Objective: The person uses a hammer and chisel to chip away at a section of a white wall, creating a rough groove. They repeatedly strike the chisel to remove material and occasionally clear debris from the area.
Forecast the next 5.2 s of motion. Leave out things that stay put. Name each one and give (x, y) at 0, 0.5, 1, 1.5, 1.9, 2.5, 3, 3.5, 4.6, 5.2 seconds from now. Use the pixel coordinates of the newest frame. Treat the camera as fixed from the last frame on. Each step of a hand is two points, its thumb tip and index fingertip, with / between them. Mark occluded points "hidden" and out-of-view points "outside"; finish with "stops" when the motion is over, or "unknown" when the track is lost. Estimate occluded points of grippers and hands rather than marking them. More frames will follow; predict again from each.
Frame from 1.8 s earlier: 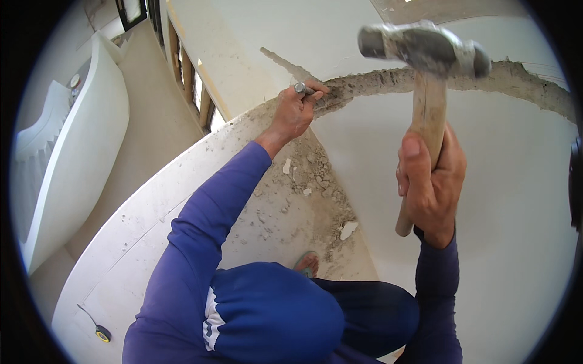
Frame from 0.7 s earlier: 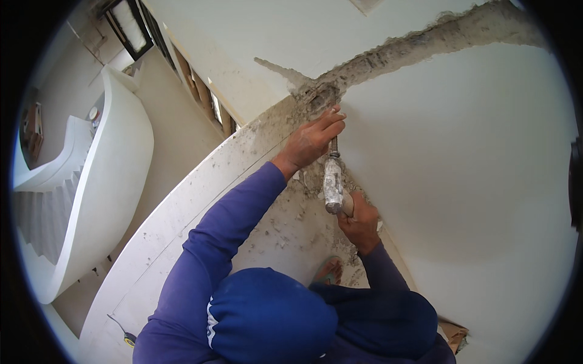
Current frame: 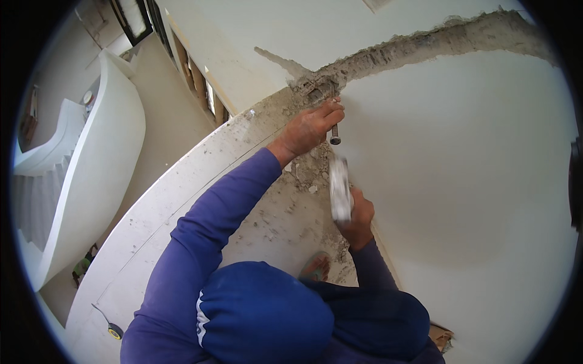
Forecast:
ball-peen hammer with wooden handle: (344, 200) (347, 179) (392, 230) (355, 161) (353, 194) (363, 201) (354, 187) (345, 197) (326, 218) (326, 218)
steel chisel: (334, 123) (332, 115) (339, 111) (335, 103) (315, 122) (336, 120) (335, 115) (284, 86) (285, 192) (305, 252)
left hand: (328, 119)/(338, 116) (327, 116)/(337, 112) (327, 113)/(340, 109) (327, 111)/(340, 104) (314, 126)/(325, 119) (333, 121)/(340, 118) (331, 119)/(341, 116) (295, 89)/(296, 88) (296, 192)/(285, 203) (288, 118)/(297, 99)
right hand: (330, 205)/(339, 198) (338, 186)/(345, 192) (346, 203)/(358, 199) (344, 177)/(350, 179) (339, 204)/(337, 197) (345, 209)/(344, 208) (336, 197)/(339, 201) (330, 206)/(335, 209) (293, 221)/(301, 206) (307, 258)/(293, 274)

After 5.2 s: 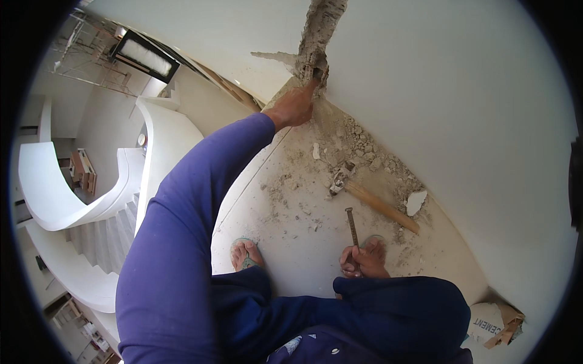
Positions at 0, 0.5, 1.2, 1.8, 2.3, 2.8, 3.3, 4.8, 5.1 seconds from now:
steel chisel: (354, 238) (357, 238) (359, 239) (359, 238) (360, 236) (359, 172) (297, 193) (240, 195) (239, 195)
left hand: (307, 105)/(311, 83) (312, 98)/(311, 77) (325, 115)/(326, 101) (324, 103)/(316, 92) (357, 156)/(355, 152) (361, 182)/(356, 173) (309, 190)/(307, 200) (256, 216)/(252, 210) (252, 214)/(252, 211)
right hand: (356, 245)/(344, 262) (356, 241)/(345, 256) (359, 239)/(346, 254) (361, 238)/(349, 254) (360, 237)/(346, 253) (355, 199)/(355, 204) (330, 215)/(338, 198) (381, 208)/(391, 192) (382, 209)/(392, 192)

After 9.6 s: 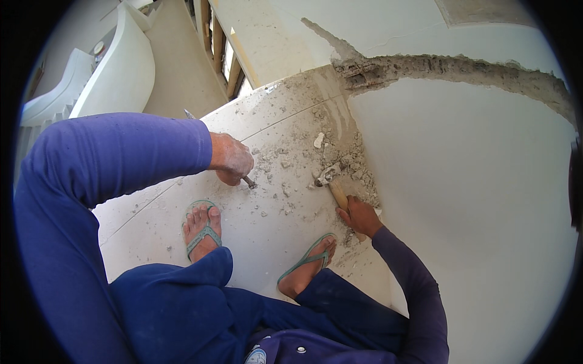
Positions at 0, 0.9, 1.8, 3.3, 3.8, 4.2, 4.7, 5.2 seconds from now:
ball-peen hammer with wooden handle: (338, 192) (338, 192) (338, 192) (338, 192) (338, 192) (346, 199) (365, 204) (484, 207)
steel chisel: (220, 149) (221, 150) (222, 150) (234, 180) (235, 184) (220, 157) (356, 63) (415, 45)
left hand: (235, 184)/(226, 173) (235, 185)/(226, 173) (238, 183)/(229, 174) (241, 202)/(224, 189) (240, 204)/(222, 191) (251, 157)/(234, 160) (370, 72)/(360, 71) (422, 55)/(421, 59)
right hand: (339, 211)/(349, 200) (339, 211)/(349, 200) (338, 211)/(349, 200) (343, 202)/(357, 196) (345, 202)/(360, 195) (345, 208)/(356, 203) (353, 212)/(356, 208) (439, 199)/(429, 186)

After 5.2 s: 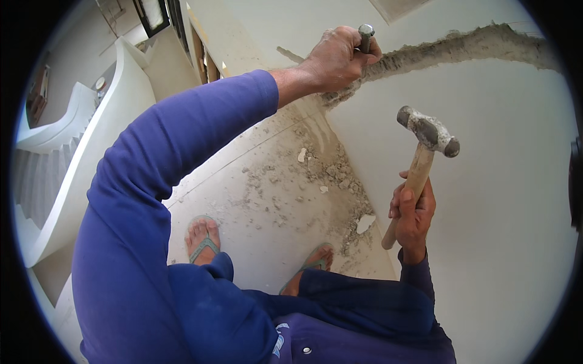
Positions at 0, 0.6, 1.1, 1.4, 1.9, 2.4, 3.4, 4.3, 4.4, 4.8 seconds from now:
ball-peen hammer with wooden handle: (421, 164) (466, 183) (452, 144) (509, 208) (506, 179) (487, 158) (446, 123) (485, 138) (451, 120) (490, 138)
steel chisel: (363, 50) (387, 64) (397, 72) (411, 73) (400, 68) (398, 68) (395, 69) (406, 71) (397, 71) (403, 71)
left hand: (371, 57)/(372, 61) (388, 68)/(391, 72) (390, 71)/(394, 77) (400, 72)/(401, 77) (381, 69)/(393, 74) (383, 70)/(394, 78) (380, 69)/(390, 76) (385, 71)/(396, 78) (381, 63)/(391, 72) (388, 69)/(397, 76)
right hand: (411, 185)/(403, 177) (455, 207)/(436, 181) (444, 158)/(439, 166) (476, 198)/(471, 180) (479, 181)/(464, 180) (456, 155)/(456, 161) (443, 134)/(444, 142) (460, 149)/(457, 152) (444, 130)/(443, 145) (483, 146)/(472, 144)

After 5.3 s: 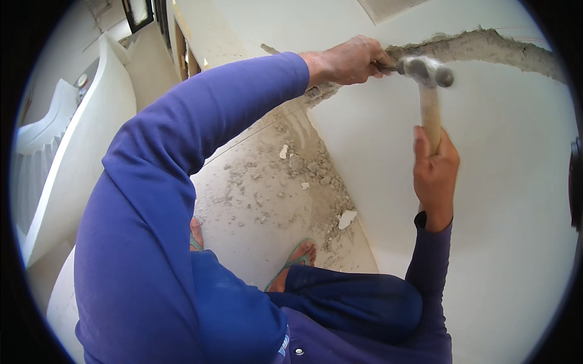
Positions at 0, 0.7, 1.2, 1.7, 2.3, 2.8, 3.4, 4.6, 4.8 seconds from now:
ball-peen hammer with wooden handle: (430, 113) (507, 132) (508, 194) (507, 190) (531, 228) (535, 226) (441, 106) (543, 236) (433, 106)
left hand: (380, 70)/(385, 68) (378, 66)/(383, 66) (363, 58)/(374, 64) (374, 69)/(377, 69) (378, 65)/(385, 69) (381, 66)/(390, 69) (376, 64)/(385, 67) stops
right hand: (416, 127)/(423, 137) (485, 145)/(465, 160) (500, 214)/(469, 197) (495, 213)/(464, 192) (524, 232)/(505, 186) (512, 217)/(495, 189) (428, 120)/(428, 138) unknown

